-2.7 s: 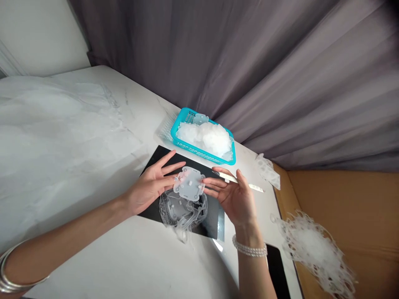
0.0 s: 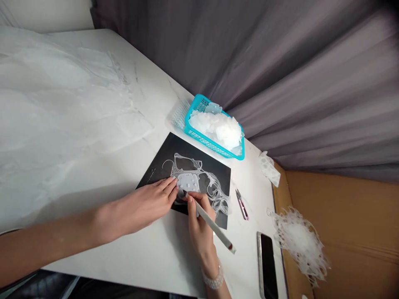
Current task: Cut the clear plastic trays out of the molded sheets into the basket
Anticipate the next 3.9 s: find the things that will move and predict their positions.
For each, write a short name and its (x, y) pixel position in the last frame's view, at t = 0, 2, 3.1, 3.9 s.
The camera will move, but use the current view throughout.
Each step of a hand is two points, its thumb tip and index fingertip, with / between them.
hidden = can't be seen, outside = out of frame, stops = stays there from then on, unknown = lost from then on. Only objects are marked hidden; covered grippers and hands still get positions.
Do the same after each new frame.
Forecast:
white pen-style craft knife: (209, 220) (186, 235) (272, 214) (243, 197)
clear plastic tray: (188, 182) (188, 182) (233, 192) (199, 189)
cut-up clear plastic sheet frame: (201, 181) hidden (202, 200) (194, 211)
right hand: (192, 197)/(187, 197) (182, 202)/(177, 186) (259, 195)/(258, 187) (247, 186)/(222, 175)

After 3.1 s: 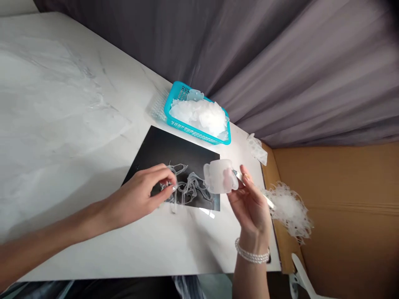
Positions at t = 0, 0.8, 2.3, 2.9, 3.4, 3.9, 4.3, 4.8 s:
white pen-style craft knife: (256, 190) (229, 180) (255, 147) (217, 189) (349, 242) (295, 212) (262, 200) (257, 194)
clear plastic tray: (220, 176) (185, 178) (213, 116) hidden hidden hidden hidden hidden
cut-up clear plastic sheet frame: (187, 188) (181, 200) (181, 200) (188, 198) (329, 225) hidden hidden hidden
left hand: (176, 187)/(178, 186) (175, 174)/(182, 176) (160, 165)/(165, 152) unknown
right hand: (243, 175)/(241, 168) (232, 168)/(207, 162) (248, 128)/(224, 124) (227, 174)/(200, 164) (376, 234)/(333, 211) (303, 195)/(272, 176) (260, 180)/(232, 172) (261, 179)/(235, 167)

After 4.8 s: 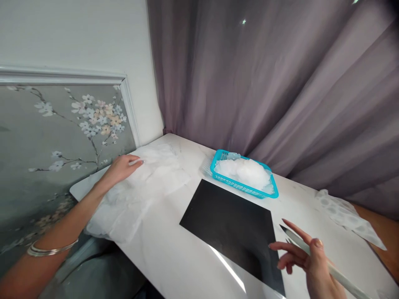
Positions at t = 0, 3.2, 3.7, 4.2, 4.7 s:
white pen-style craft knife: (325, 264) hidden (335, 277) outside outside
molded clear plastic tray sheet: hidden outside (275, 276) (243, 257) (245, 262)
thin white liner sheet: hidden (256, 273) (244, 277) (260, 244) (261, 255)
left hand: (144, 161)/(142, 161) (302, 220)/(282, 236) (278, 204)/(264, 217) (270, 204)/(270, 208) (290, 211)/(291, 235)

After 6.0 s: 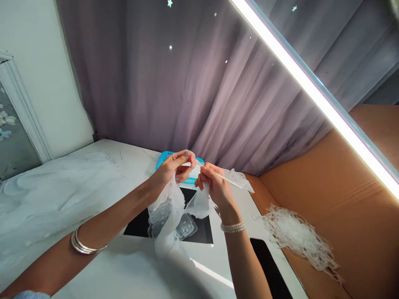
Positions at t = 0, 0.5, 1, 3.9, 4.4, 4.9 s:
white pen-style craft knife: (221, 175) (224, 177) (209, 194) (129, 236) (131, 199) (162, 202)
molded clear plastic tray sheet: (177, 225) (177, 225) (177, 225) (177, 225) (165, 219) (173, 229)
thin white liner sheet: (173, 209) (184, 213) (181, 217) hidden hidden hidden
left hand: (193, 153)/(191, 166) (199, 173)/(195, 186) (191, 196)/(188, 199) (107, 220)/(117, 229) unknown
right hand: (201, 168)/(208, 179) (219, 170)/(221, 177) (195, 183)/(200, 190) (128, 224)/(130, 225) (131, 201)/(135, 196) unknown

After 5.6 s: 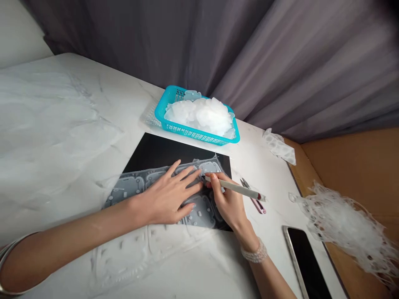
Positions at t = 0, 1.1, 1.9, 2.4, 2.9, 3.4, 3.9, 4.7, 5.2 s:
white pen-style craft knife: (234, 188) (210, 205) (318, 193) (265, 198) (246, 206) (258, 207) (257, 206) (260, 206) (266, 195)
clear plastic tray: (210, 169) (210, 169) (252, 173) (201, 189) (212, 181) (196, 182) (195, 185) (185, 188) (216, 163)
left hand: (195, 203)/(203, 184) (194, 203)/(199, 185) (203, 195)/(207, 183) (216, 186)/(215, 186) (221, 184)/(218, 189) (199, 167)/(203, 165) (176, 163)/(187, 170) (175, 164)/(197, 177) (180, 168)/(185, 161)
right hand: (212, 175)/(205, 178) (201, 181)/(196, 171) (291, 175)/(278, 167) (240, 170)/(252, 187) (234, 180)/(246, 190) (224, 182)/(242, 191) (216, 185)/(236, 193) (229, 178)/(242, 192) (232, 161)/(254, 177)

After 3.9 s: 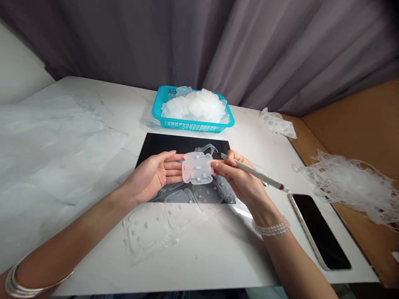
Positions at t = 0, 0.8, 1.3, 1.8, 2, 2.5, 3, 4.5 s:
white pen-style craft knife: (251, 172) (255, 173) (257, 161) (207, 135) (234, 161) (206, 178) (203, 189) (268, 228)
molded clear plastic tray sheet: (171, 205) (171, 205) (171, 205) (164, 207) (162, 206) (159, 206) (162, 205) (169, 208)
clear plastic tray: (198, 168) (189, 172) (212, 144) (191, 99) hidden hidden hidden hidden
clear plastic tray: (195, 165) (195, 165) (195, 165) (195, 165) (195, 165) (195, 165) (195, 165) (190, 174)
left hand: (178, 151)/(189, 157) (176, 151)/(198, 160) (181, 153)/(186, 149) (179, 191)/(188, 177) (169, 191)/(177, 177) (170, 191)/(181, 176) (171, 191)/(179, 179) (191, 151)/(202, 171)
right hand: (214, 162)/(233, 167) (225, 155)/(239, 165) (224, 139)/(246, 149) (193, 112)/(190, 112) (216, 137)/(206, 137) (183, 167)/(184, 177) (183, 172)/(186, 184) (206, 186)/(184, 188)

